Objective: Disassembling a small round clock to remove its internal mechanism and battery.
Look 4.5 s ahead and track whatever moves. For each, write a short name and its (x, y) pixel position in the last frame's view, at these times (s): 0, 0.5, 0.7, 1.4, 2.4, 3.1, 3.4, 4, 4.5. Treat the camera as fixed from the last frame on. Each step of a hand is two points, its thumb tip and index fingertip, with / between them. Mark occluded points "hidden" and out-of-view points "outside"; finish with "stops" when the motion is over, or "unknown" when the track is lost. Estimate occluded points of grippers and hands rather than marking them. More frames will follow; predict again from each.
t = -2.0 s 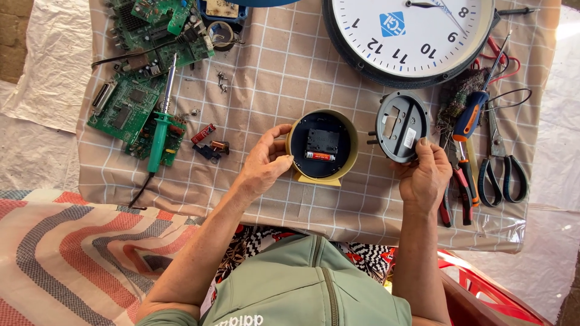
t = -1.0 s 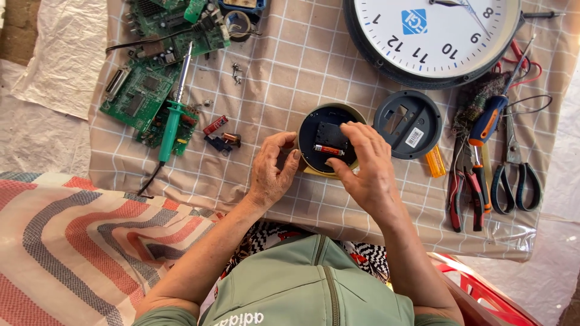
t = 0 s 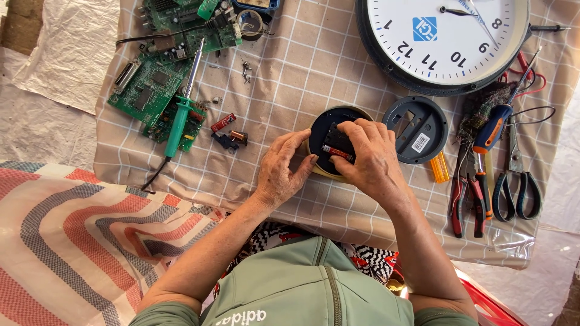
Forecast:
round clock mechanism with dial: (335, 139) (341, 139) (347, 137) (388, 196) (414, 185) stops
yellow round clock housing: (339, 143) (339, 143) (339, 143) (339, 143) (343, 142) (380, 147) (359, 152) (354, 135) (346, 113)
clear round clock lens: hidden hidden hidden (339, 144) (341, 143) (369, 142) (352, 150) (378, 165) (366, 153)
red AA battery: (336, 152) (343, 149) (355, 145) (392, 202) hidden hidden (402, 189) stops
left hand: (315, 154)/(309, 132) (310, 152)/(308, 133) (310, 152)/(307, 132) (308, 153)/(304, 139) (309, 152)/(304, 136) (304, 154)/(301, 133) (334, 164)/(335, 136) (348, 185)/(329, 134) (324, 137)/(290, 99)
right hand: (336, 161)/(340, 127) (341, 159)/(349, 126) (354, 154)/(369, 119) (390, 210)/(403, 185) (360, 159)/(374, 137) (356, 166)/(365, 142) (341, 172)/(349, 152) (348, 168)/(348, 157) (358, 165)/(349, 164)

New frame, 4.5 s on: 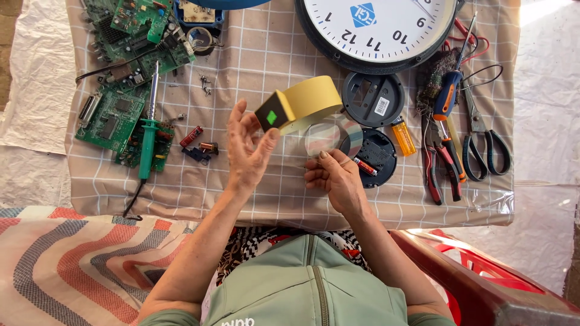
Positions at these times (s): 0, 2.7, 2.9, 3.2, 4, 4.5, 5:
round clock mechanism with dial: (372, 158) (370, 161) (366, 160) (370, 166) (310, 132) (315, 134) (320, 130)
yellow round clock housing: (300, 106) (275, 61) stops
clear round clock lens: (330, 141) (301, 137) (301, 137) (301, 137) (301, 137) hidden hidden
red AA battery: (365, 167) (366, 165) (360, 166) (363, 174) (316, 142) stops
right hand: (323, 153)/(315, 155) (364, 172)/(391, 150) (360, 174)/(386, 151) (363, 181)/(388, 158) (319, 151)/(338, 116) (324, 149)/(336, 122) (437, 147)/(442, 142)

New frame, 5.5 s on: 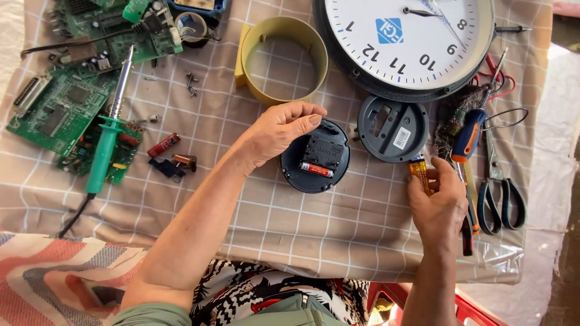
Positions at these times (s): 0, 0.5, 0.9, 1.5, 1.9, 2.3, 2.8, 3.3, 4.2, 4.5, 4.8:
round clock mechanism with dial: (314, 156) (312, 151) (313, 152) (314, 153) (314, 154) (315, 152) (316, 155) (317, 154) (330, 137) stops
red AA battery: (316, 169) (312, 166) (314, 168) (316, 169) (318, 170) (319, 170) (321, 170) (322, 170) (337, 156) stops
orange lighter: (419, 174) (429, 146) (381, 140) (354, 170) stops
left hand: (322, 119)/(327, 117) (318, 122)/(323, 112) (314, 119)/(324, 114) (315, 120)/(323, 115) (317, 123)/(323, 115) (320, 125)/(326, 117) (321, 125)/(328, 119) (320, 124)/(325, 115) (327, 126)/(329, 101) stops
right hand: (413, 178)/(434, 160) (420, 155)/(431, 136) (374, 150)/(377, 137) (378, 178)/(385, 168) (349, 178)/(357, 173) (315, 184)/(306, 169) (318, 176)/(306, 171) (362, 153)/(366, 140) (337, 163)/(364, 121) (334, 164)/(364, 121) (335, 168)/(364, 122)

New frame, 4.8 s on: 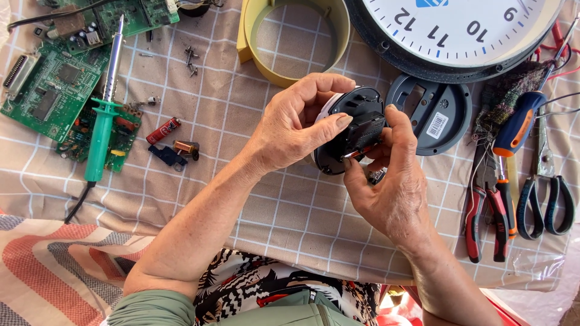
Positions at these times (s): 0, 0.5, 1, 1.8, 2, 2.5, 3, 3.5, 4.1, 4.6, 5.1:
round clock mechanism with dial: (351, 129) (349, 130) (348, 129) (344, 128) (349, 130) (350, 130) (342, 127) (339, 123) (340, 124) (345, 121) (353, 134)
red AA battery: (355, 154) (358, 159) (354, 157) (350, 154) (355, 157) (354, 159) (361, 152) (374, 143) (403, 148) (388, 161) (399, 170)
left hand: (345, 120)/(351, 90) (344, 123)/(351, 92) (352, 139)/(352, 87) (348, 127)/(348, 85) (353, 134)/(353, 91) (356, 140)/(358, 97) (346, 121)/(342, 82) (337, 110)/(333, 74) (339, 114)/(335, 77) (333, 101)/(331, 72) (333, 100)/(339, 80)
right hand: (352, 164)/(390, 111) (356, 170)/(390, 116) (361, 171)/(390, 115) (343, 166)/(382, 113) (346, 167)/(378, 114) (359, 173)/(381, 117) (375, 163)/(367, 128) (393, 145)/(374, 140) (416, 144)/(405, 138) (397, 167)/(388, 157) (390, 168)/(396, 134)

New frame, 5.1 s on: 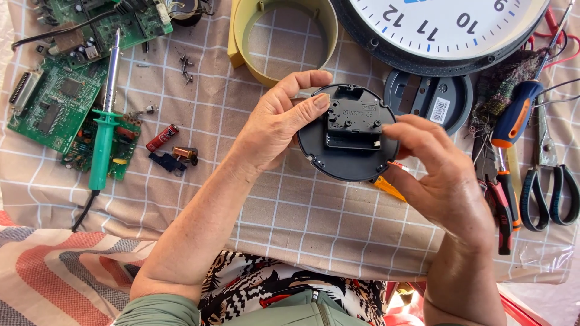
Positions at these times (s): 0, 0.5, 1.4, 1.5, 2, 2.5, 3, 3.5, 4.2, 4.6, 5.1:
round clock mechanism with dial: (347, 132) (382, 97) (383, 101) (383, 102) (362, 114) (360, 122) (357, 121) (354, 128) (360, 131) (359, 137) (352, 136)
left hand: (325, 99)/(330, 80) (317, 89)/(330, 110) (307, 79)/(326, 100) (307, 80)/(336, 94) (308, 82)/(337, 80) (329, 115)/(330, 66) (322, 105)/(332, 68) (316, 93)/(336, 78) (320, 101)/(341, 78) (329, 110)/(345, 80) (336, 121)/(344, 75)
right hand: (386, 165)/(389, 130) (417, 121)/(406, 125) (412, 131)/(407, 120) (413, 130)/(410, 120) (395, 137)/(406, 111) (411, 130)/(411, 110) (417, 127)/(416, 110) (402, 139)/(397, 125) (403, 143)/(398, 103) (390, 154)/(389, 113) (373, 157)/(375, 129)

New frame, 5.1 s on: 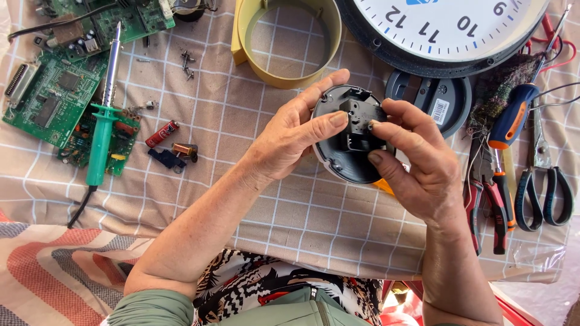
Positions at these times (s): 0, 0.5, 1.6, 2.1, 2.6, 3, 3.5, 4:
round clock mechanism with dial: (354, 134) (361, 129) (366, 130) (370, 131) (366, 131) (364, 141) (366, 139) (383, 140)
left hand: (340, 119)/(347, 74) (346, 134)/(350, 66) (349, 148)/(361, 85) (351, 157)/(361, 80) (353, 152)/(361, 84) (346, 129)/(360, 87) (343, 140)/(359, 86) (353, 161)/(365, 86)
right hand: (374, 155)/(377, 128) (388, 152)/(416, 103) (378, 159)/(405, 113) (374, 163)/(405, 118) (374, 162)/(402, 117) (380, 163)/(395, 114) (392, 150)/(397, 106) (402, 160)/(406, 106)

